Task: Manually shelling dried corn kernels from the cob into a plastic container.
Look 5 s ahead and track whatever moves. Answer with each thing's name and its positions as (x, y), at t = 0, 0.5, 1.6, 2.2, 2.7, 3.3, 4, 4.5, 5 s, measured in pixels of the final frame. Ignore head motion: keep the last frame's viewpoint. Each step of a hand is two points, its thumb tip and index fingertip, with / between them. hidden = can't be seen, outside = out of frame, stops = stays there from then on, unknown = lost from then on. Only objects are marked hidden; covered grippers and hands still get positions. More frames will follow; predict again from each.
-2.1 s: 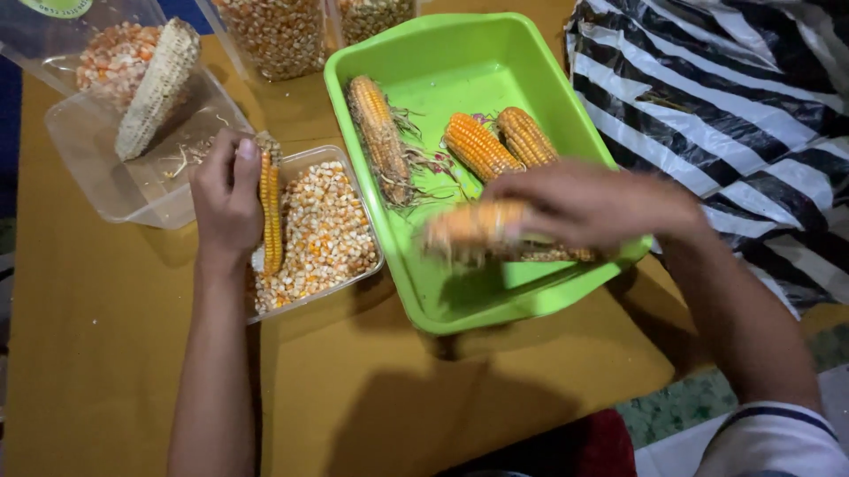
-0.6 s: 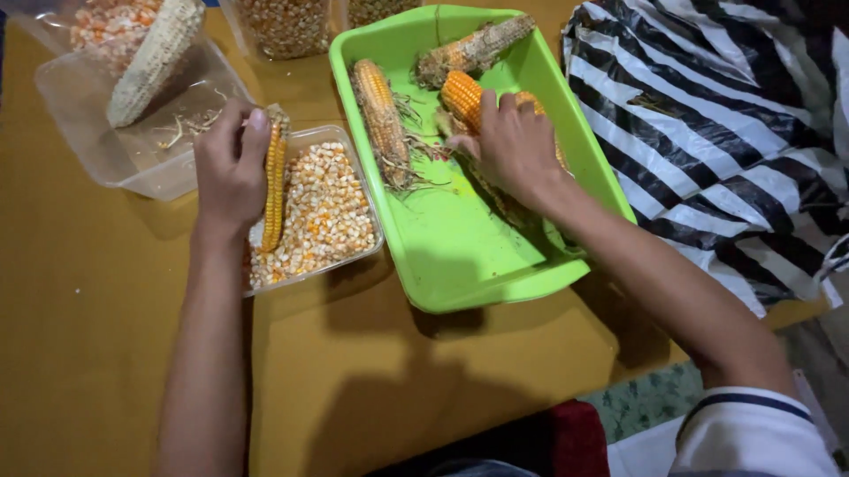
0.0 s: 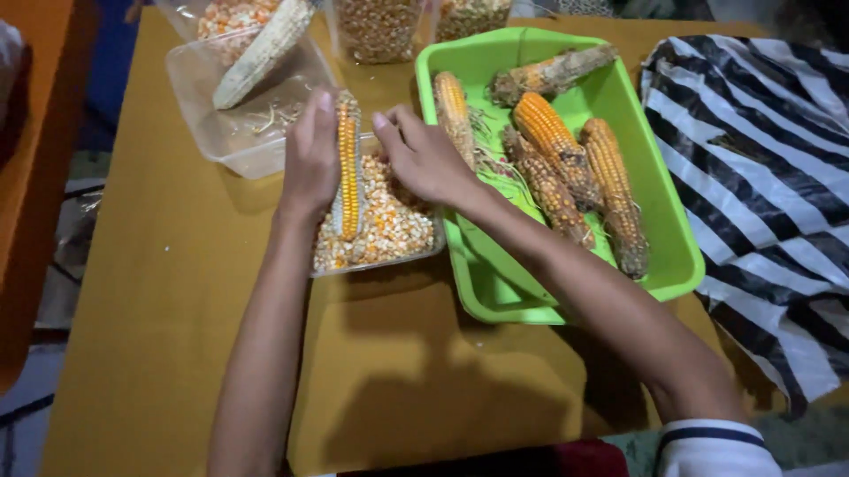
partly shelled corn cob: (346, 166) (353, 180) (351, 188) stops
left hand: (324, 95)/(354, 114) (337, 115)/(355, 130) (337, 112)/(350, 143) (337, 111)/(352, 139) stops
right hand: (374, 120)/(381, 140) (367, 140)/(363, 158) (366, 143)/(364, 162) (367, 151)/(366, 163) (358, 157)/(366, 164) (359, 159)/(366, 161) (360, 165)/(365, 163) (356, 169)/(367, 164) (354, 177)/(367, 162)

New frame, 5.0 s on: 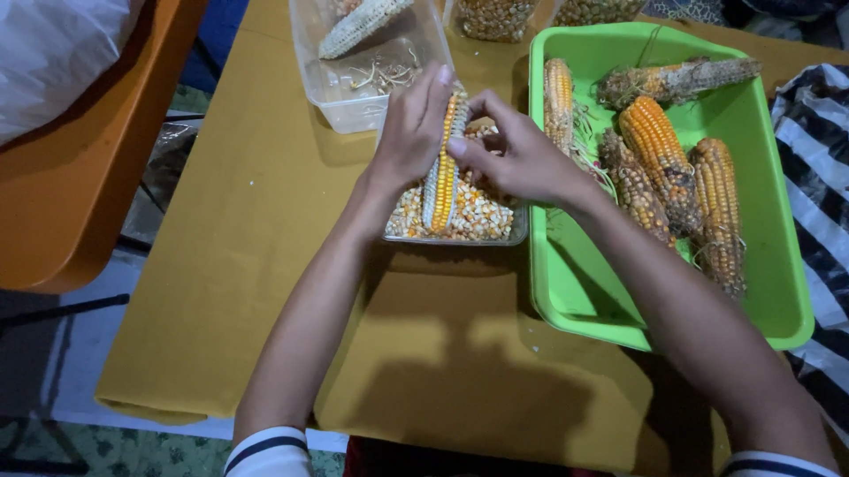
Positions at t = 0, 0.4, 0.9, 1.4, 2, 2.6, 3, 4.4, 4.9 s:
right hand: (449, 147)/(462, 135) (461, 143)/(460, 130) (450, 149)/(458, 130) (461, 146)/(455, 127) (458, 161)/(461, 131) (454, 166)/(462, 133) (461, 162)/(456, 128) (450, 176)/(461, 132) (449, 179)/(458, 131)

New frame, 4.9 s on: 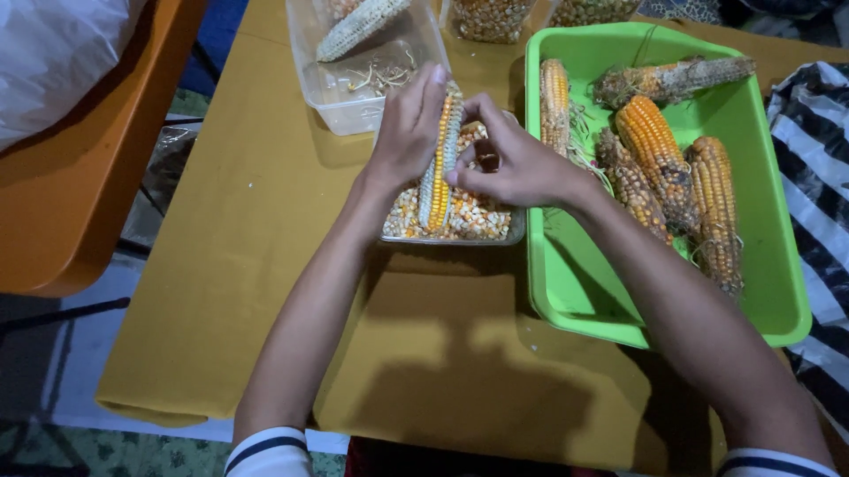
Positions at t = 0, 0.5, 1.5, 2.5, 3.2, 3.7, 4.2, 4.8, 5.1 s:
partly shelled corn cob: (440, 159) (441, 157) (437, 137) (447, 134) (446, 134) (447, 134) (446, 133) stops
left hand: (441, 74)/(451, 105) (439, 73)/(451, 103) (415, 60)/(438, 81) (455, 77)/(457, 97) (457, 77)/(456, 95) (460, 80)/(460, 93) (458, 82)/(457, 88) (452, 76)/(453, 92) (447, 73)/(450, 87)
right hand: (446, 180)/(455, 132) (445, 179)/(456, 130) (449, 156)/(450, 121) (449, 158)/(452, 96) (449, 164)/(452, 93) (450, 162)/(453, 94) (449, 160)/(453, 89) (452, 164)/(449, 90) (465, 166)/(453, 85)

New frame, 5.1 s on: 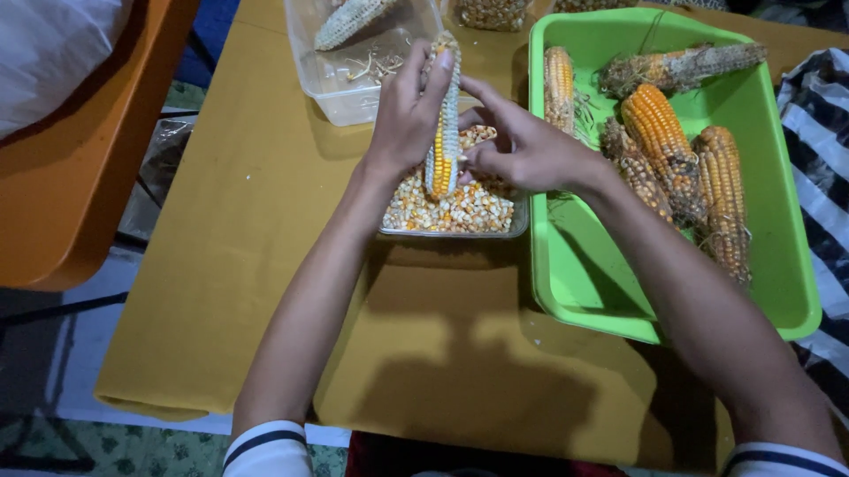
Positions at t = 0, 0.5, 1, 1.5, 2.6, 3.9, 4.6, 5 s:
right hand: (468, 156)/(455, 73) (452, 159)/(451, 74) (448, 160)/(451, 73) (450, 164)/(455, 74) (469, 165)/(455, 72) (452, 176)/(456, 72) (449, 179)/(453, 69) (468, 176)/(454, 70)

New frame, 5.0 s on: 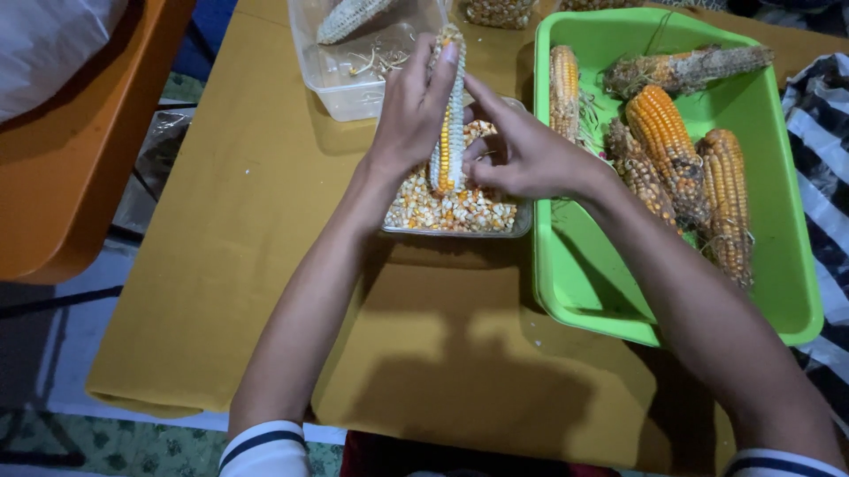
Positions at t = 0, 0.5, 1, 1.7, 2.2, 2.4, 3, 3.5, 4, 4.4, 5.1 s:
partly shelled corn cob: (448, 110) (448, 110) (447, 109) (449, 109) (448, 106) (447, 106) (446, 103) (445, 102) (442, 100) (444, 100) (424, 90)
left hand: (453, 52)/(460, 66) (457, 54)/(461, 64) (454, 51)/(458, 62) (456, 55)/(460, 63) (452, 50)/(458, 61) (452, 51)/(459, 55) (451, 51)/(455, 40) (445, 54)/(450, 28) (442, 50)/(452, 39) (447, 50)/(451, 32) (400, 31)/(418, 52)
right hand: (471, 174)/(459, 66) (455, 182)/(456, 62) (454, 181)/(458, 64) (462, 189)/(460, 66) (464, 187)/(460, 71) (468, 186)/(460, 72) (457, 188)/(455, 65) (463, 180)/(453, 67) (464, 181)/(456, 73) (461, 180)/(452, 67) (460, 167)/(462, 147)

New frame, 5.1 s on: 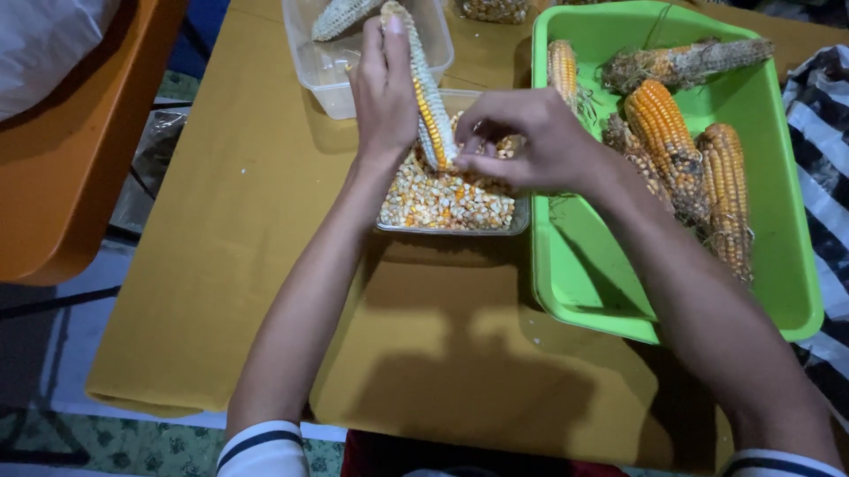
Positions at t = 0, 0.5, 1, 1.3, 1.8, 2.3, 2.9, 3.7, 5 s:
left hand: (395, 27)/(414, 48) (398, 26)/(414, 51) (408, 29)/(424, 51) stops
right hand: (457, 165)/(459, 144) (449, 167)/(450, 161) (460, 158)/(460, 159) (463, 148)/(468, 150) (444, 187)/(450, 139) (453, 178)/(448, 143) (450, 177)/(441, 138) (439, 181)/(440, 133) (436, 198)/(439, 130)

